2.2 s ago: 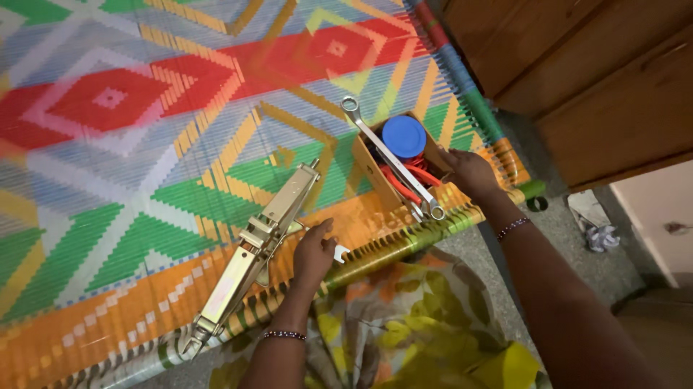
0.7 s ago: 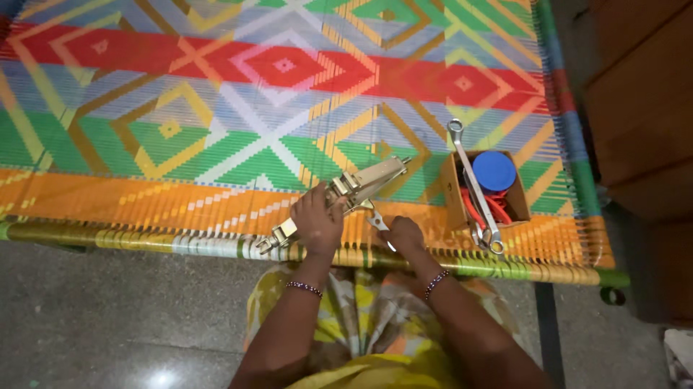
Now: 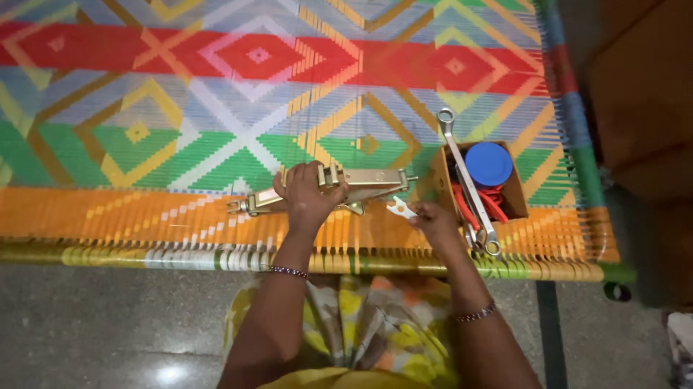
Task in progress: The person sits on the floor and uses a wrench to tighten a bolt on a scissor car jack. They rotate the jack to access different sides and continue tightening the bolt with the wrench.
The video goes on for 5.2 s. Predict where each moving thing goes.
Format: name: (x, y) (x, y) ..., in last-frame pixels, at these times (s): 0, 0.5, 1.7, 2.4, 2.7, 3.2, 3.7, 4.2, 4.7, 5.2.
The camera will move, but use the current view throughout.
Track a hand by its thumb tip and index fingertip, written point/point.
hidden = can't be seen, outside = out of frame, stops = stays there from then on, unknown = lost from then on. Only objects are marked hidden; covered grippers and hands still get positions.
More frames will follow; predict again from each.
small flat steel wrench: (409, 213) (415, 217) (416, 210) (409, 213) (411, 214) (414, 205) (413, 202) (384, 211) (422, 185) (408, 198)
left hand: (345, 187)/(318, 165) (340, 182)/(325, 150) (343, 181)/(329, 153) (331, 174)/(316, 144) (338, 176)/(321, 149) (351, 180)/(318, 151) (353, 181)/(317, 153) (361, 179)/(322, 159) (327, 166)/(321, 177) (362, 182)/(339, 163)
right hand: (413, 219)/(415, 207) (421, 218)/(421, 212) (420, 214)/(414, 209) (419, 216)/(413, 212) (420, 215)/(413, 211) (423, 214)/(418, 207) (414, 215)/(418, 212) (386, 220)/(385, 211) (418, 187)/(433, 172) (411, 195)/(404, 197)

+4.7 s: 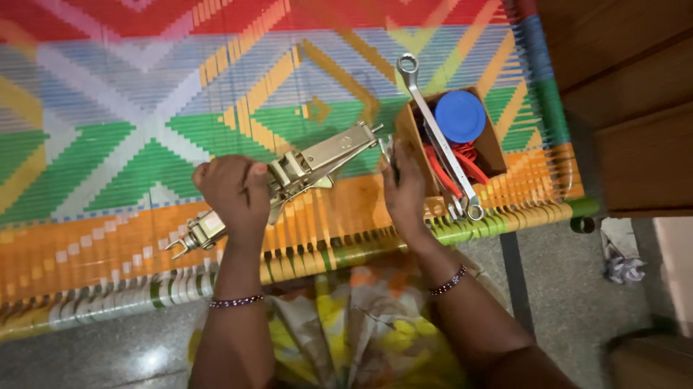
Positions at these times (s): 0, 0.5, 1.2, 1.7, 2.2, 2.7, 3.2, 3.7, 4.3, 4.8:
gold metal scissor jack: (284, 182) (284, 182) (284, 184) (288, 183) (276, 168) (272, 175) (275, 185) (262, 198) (262, 172) (257, 158)
small flat steel wrench: (389, 157) (370, 169) (381, 173) (411, 156) (397, 175) (376, 199) (370, 199) (366, 208) (353, 215) (329, 239)
left hand: (265, 163)/(260, 175) (316, 173)/(281, 151) (308, 172)/(283, 160) (310, 180)/(295, 158) (301, 157)/(220, 139) (264, 157)/(218, 165) (254, 167)/(259, 161) (245, 173)/(240, 154) (227, 152)/(227, 122) (247, 148)/(225, 131)
right hand: (384, 160)/(399, 139) (373, 165)/(365, 168) (382, 162)/(376, 170) (413, 161)/(409, 159) (401, 171)/(395, 169) (383, 202)/(375, 201) (377, 207)/(368, 196) (373, 220)/(363, 211) (358, 226)/(351, 217) (336, 246)/(325, 232)

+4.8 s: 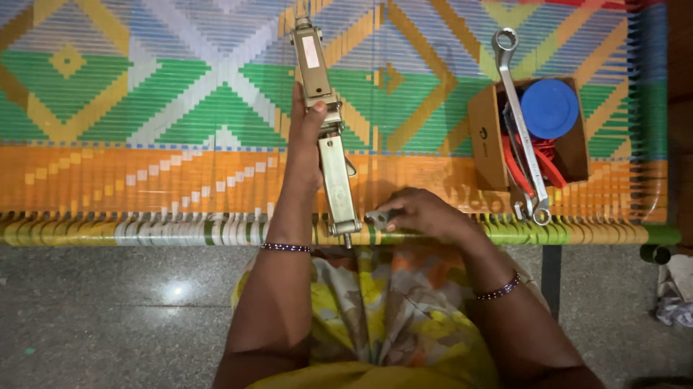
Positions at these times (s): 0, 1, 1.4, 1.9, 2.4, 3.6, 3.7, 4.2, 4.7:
small flat steel wrench: (381, 218) (364, 230) (361, 233) (366, 222) (387, 221) (395, 189) (395, 187) (371, 199) (365, 218)
right hand: (387, 227)/(377, 210) (349, 244)/(361, 242) (342, 251)/(369, 211) (362, 237)/(358, 235) (393, 227)/(384, 217) (418, 181)/(408, 148) (416, 180)/(409, 142) (372, 205)/(372, 158) (362, 231)/(360, 201)

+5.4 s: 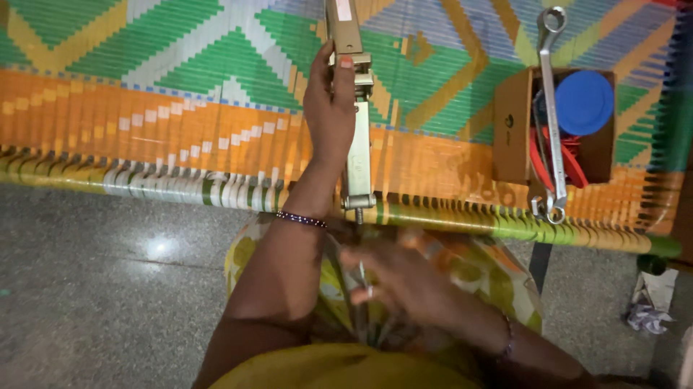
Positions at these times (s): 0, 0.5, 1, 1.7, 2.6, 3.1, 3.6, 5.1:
gold metal scissor jack: (356, 80) (357, 85) (359, 82) (370, 90) (369, 93) (364, 104) (402, 127) (404, 136)
small flat steel wrench: (362, 272) (393, 171) (388, 166) (390, 174) (424, 170) (476, 149) (559, 186) (584, 241)
left hand: (347, 63)/(334, 38) (346, 65)/(337, 42) (348, 63)/(335, 40) (362, 70)/(350, 44) (358, 80)/(329, 62) (359, 94)/(323, 73) (421, 121)/(387, 113) (305, 149)/(304, 129)
right hand: (358, 267)/(352, 241) (402, 158)/(400, 135) (391, 151)/(391, 127) (385, 166)/(388, 137) (421, 156)/(439, 132) (489, 145)/(510, 114) (595, 187)/(604, 151) (628, 240)/(612, 223)

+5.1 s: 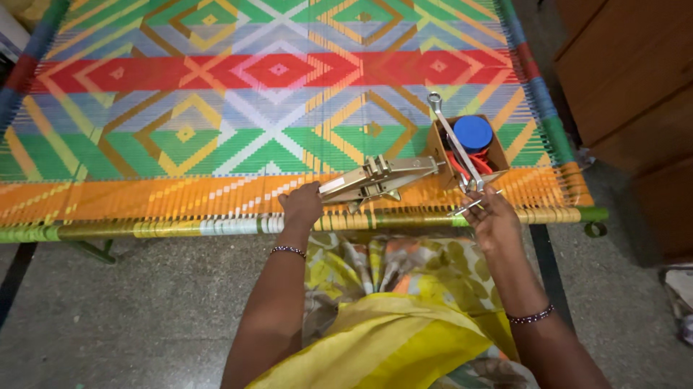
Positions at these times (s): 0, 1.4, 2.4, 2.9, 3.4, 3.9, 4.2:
gold metal scissor jack: (370, 182) (364, 174) (350, 182) (335, 203) (336, 207) stops
small flat steel wrench: (476, 203) (466, 213) (462, 221) (452, 226) (427, 204) stops
left hand: (319, 198)/(317, 190) (338, 170)/(346, 137) (354, 180)/(359, 176) (342, 192)/(344, 190) (358, 211)/(351, 193) (347, 181)/(340, 191) (346, 183)/(340, 191)
right hand: (491, 192)/(485, 190) (487, 199)/(478, 198) (485, 205)/(477, 200) (465, 208)/(461, 202) (422, 200)/(420, 206) stops

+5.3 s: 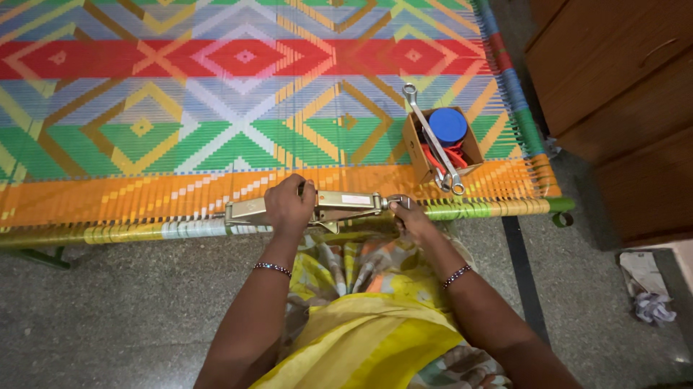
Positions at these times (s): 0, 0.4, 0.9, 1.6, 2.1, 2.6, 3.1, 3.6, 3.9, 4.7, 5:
small flat steel wrench: (400, 203) (397, 205) (400, 201) (403, 201) (407, 199) (419, 198) (407, 206) (391, 203) (396, 205) (406, 210) (390, 205)
right hand: (392, 205)/(390, 204) (401, 193)/(398, 210) (395, 195)/(390, 199) (395, 200)/(395, 199) (401, 190)/(396, 198) (410, 205)/(414, 203) (412, 209)/(413, 204) (399, 207)/(397, 206) (392, 210)/(393, 210) (415, 215)/(414, 209) (399, 208)/(397, 207)

